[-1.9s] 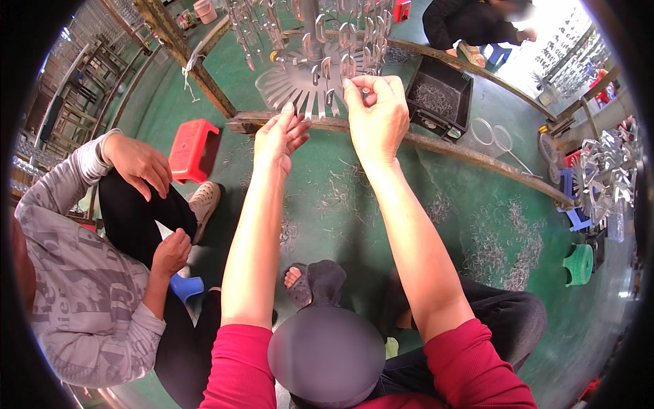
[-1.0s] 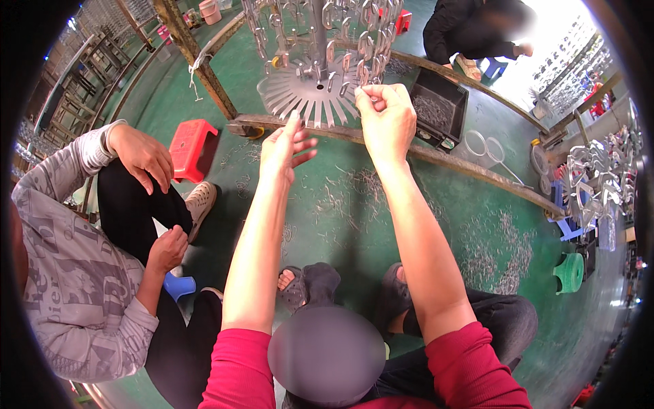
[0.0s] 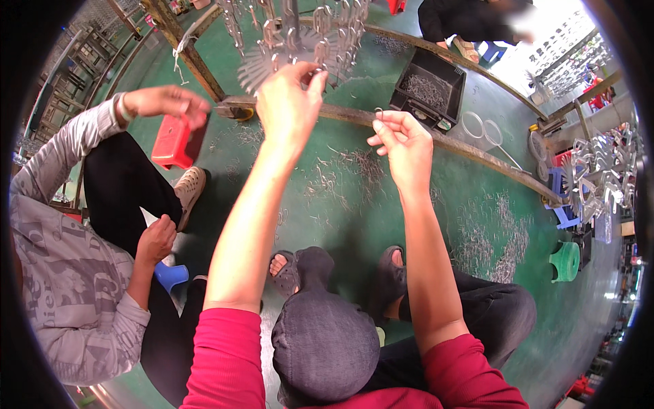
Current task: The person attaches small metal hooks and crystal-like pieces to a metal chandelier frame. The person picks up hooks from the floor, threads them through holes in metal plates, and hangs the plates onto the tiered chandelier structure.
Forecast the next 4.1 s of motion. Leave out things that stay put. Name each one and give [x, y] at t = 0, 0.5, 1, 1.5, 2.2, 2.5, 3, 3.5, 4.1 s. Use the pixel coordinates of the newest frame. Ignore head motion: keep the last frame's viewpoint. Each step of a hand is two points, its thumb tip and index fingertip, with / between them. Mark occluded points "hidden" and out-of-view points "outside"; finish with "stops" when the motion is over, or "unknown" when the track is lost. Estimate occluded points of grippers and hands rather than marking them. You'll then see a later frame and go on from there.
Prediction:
hanging chain of metal plates: [322, 49] [296, 57] [304, 60] [317, 67] [314, 53] [318, 47] [317, 43] [316, 43] [335, 58]
small wire hook: [379, 110] [320, 99] [314, 95] [315, 99] [309, 85] [314, 86] [312, 75] [313, 75] hidden
left hand: [323, 75]/[311, 67] [298, 89]/[296, 79] [303, 91]/[302, 82] [311, 104]/[307, 96] [315, 97]/[307, 95] [315, 98]/[308, 94] [297, 88]/[308, 94] [299, 85]/[308, 88] [325, 94]/[324, 80]
right hand: [376, 123]/[378, 116] [327, 109]/[325, 102] [316, 106]/[315, 98] [318, 92]/[319, 88] [312, 78]/[329, 74] [315, 76]/[332, 77] [325, 63]/[335, 61] [313, 69]/[327, 68] [326, 96]/[331, 96]

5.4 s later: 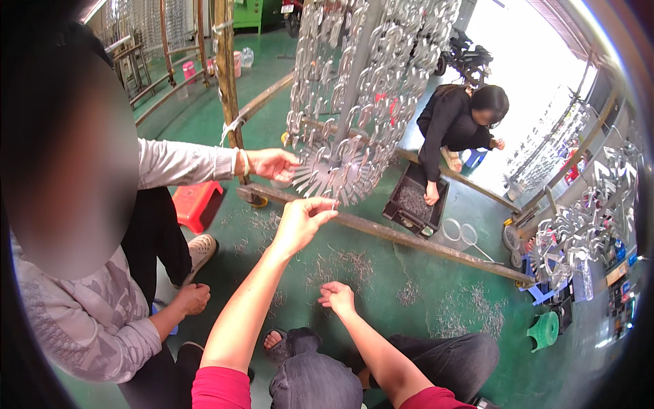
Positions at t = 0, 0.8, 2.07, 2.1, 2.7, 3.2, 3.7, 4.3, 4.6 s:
hanging chain of metal plates: [342, 153] [335, 160] [376, 126] [381, 127] [372, 134] [375, 125] [379, 127] [371, 126] [366, 125]
left hand: [334, 214]/[335, 203] [322, 234]/[328, 229] [318, 190]/[314, 176] [325, 176]/[322, 160] [381, 94]/[373, 70] [388, 76]/[383, 62] [394, 67]/[390, 56] [379, 56]/[385, 51] [369, 56]/[377, 52]
right hand: [322, 290]/[322, 287] [380, 205]/[381, 201] [388, 86]/[386, 86] [392, 85]/[389, 85] [394, 79]/[390, 80] [396, 76]/[395, 77] [393, 72]/[390, 72] [364, 243]/[362, 238] [405, 108]/[403, 101]

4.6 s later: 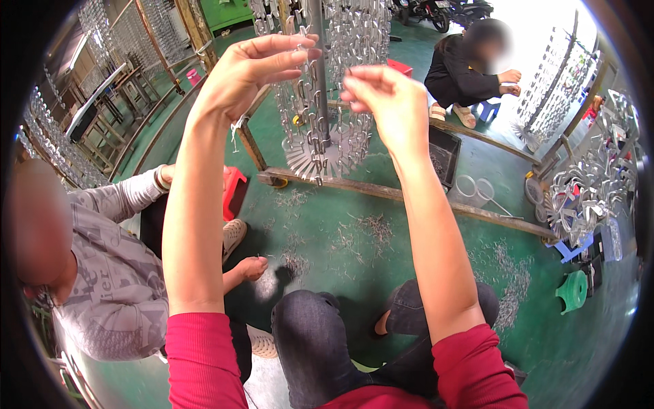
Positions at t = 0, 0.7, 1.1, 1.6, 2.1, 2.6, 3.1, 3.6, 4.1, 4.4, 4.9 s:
hanging chain of metal plates: [313, 110] [319, 117] [316, 114] [320, 112] [320, 128] hidden hidden hidden hidden hidden hidden
small wire hook: [345, 72] [313, 59] [305, 61] [307, 59] hidden hidden hidden hidden hidden hidden hidden
left hand: [296, 54]/[308, 45] [295, 64]/[304, 52] [301, 69]/[301, 52] [309, 73]/[304, 48] [293, 112]/[287, 86] [282, 199]/[282, 189] [261, 220]/[263, 218] [249, 229]/[251, 227] [249, 236]/[251, 234] [246, 241]/[249, 240] [278, 228]/[281, 225]
right hand: [350, 85]/[349, 78] [320, 60]/[321, 56] [313, 62]/[320, 60] [312, 63]/[320, 60] [319, 59]/[320, 61] [326, 76]/[333, 54] [332, 248]/[330, 243] [302, 232]/[299, 229] [278, 217]/[276, 215] [279, 217]/[278, 218] [293, 220]/[292, 218]

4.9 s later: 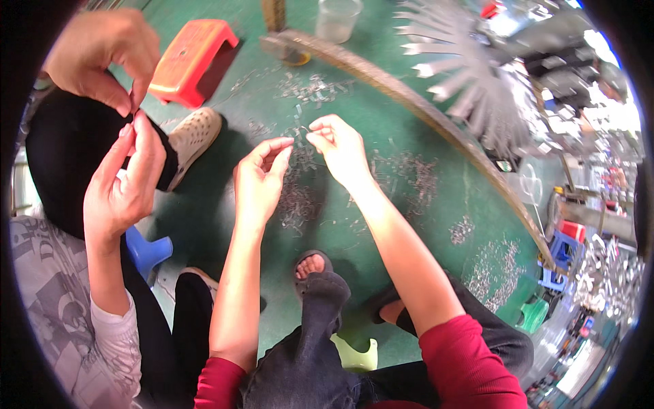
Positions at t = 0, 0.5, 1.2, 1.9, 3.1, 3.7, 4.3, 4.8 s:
hanging chain of metal plates: hidden [538, 87] [543, 83] [535, 92] [530, 102] [544, 93] [546, 100] [541, 102]
small wire hook: [304, 129] [450, 215] [522, 181] [514, 144] [496, 157] [511, 144] [505, 150] [508, 149]
left hand: [284, 153]/[289, 145] [440, 200]/[442, 195] [523, 143]/[524, 122] [517, 143]/[508, 121] [491, 164]/[489, 154] [483, 167]/[473, 140] [494, 163]/[491, 140] [500, 161]/[491, 156]
right hand: [312, 136]/[312, 131] [459, 219]/[459, 208] [518, 197]/[516, 191] [511, 165]/[512, 161] [500, 160]/[499, 144] [528, 138]/[531, 119] [527, 147]/[528, 124] [521, 148]/[517, 143]

